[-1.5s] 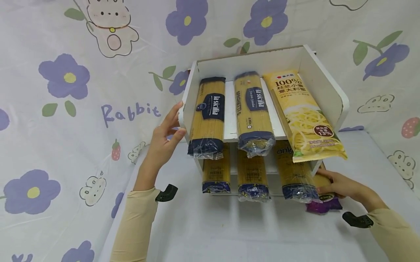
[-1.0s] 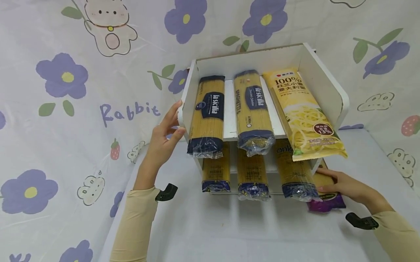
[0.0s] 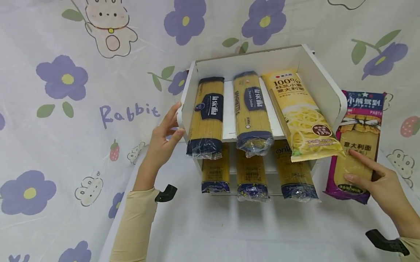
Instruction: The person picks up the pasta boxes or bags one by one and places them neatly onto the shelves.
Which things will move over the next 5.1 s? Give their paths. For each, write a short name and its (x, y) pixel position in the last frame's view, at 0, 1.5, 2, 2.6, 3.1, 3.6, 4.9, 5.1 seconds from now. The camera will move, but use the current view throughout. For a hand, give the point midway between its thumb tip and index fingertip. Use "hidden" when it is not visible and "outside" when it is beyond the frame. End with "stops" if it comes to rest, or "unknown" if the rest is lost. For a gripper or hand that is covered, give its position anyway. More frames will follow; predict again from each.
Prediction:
purple and blue spaghetti bag: (356, 144) (382, 142) (322, 170) (290, 196) (288, 211) (290, 221) (280, 220) (277, 214)
right hand: (338, 160) (358, 180) (336, 192) (311, 201) (310, 209) (312, 215) (291, 218) (288, 214)

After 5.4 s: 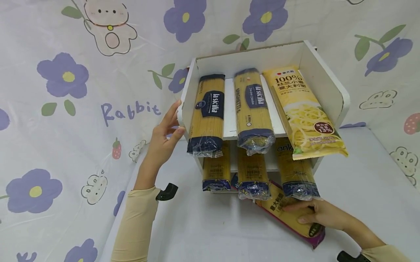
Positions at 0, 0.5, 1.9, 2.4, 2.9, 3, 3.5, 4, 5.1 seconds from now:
purple and blue spaghetti bag: (277, 204) (281, 199) (283, 200) (283, 200) (283, 199) (282, 198) (281, 197) (280, 196) (278, 188)
right hand: (286, 206) (286, 201) (285, 201) (287, 210) (285, 206) (285, 205) (289, 205) (283, 223) (282, 208)

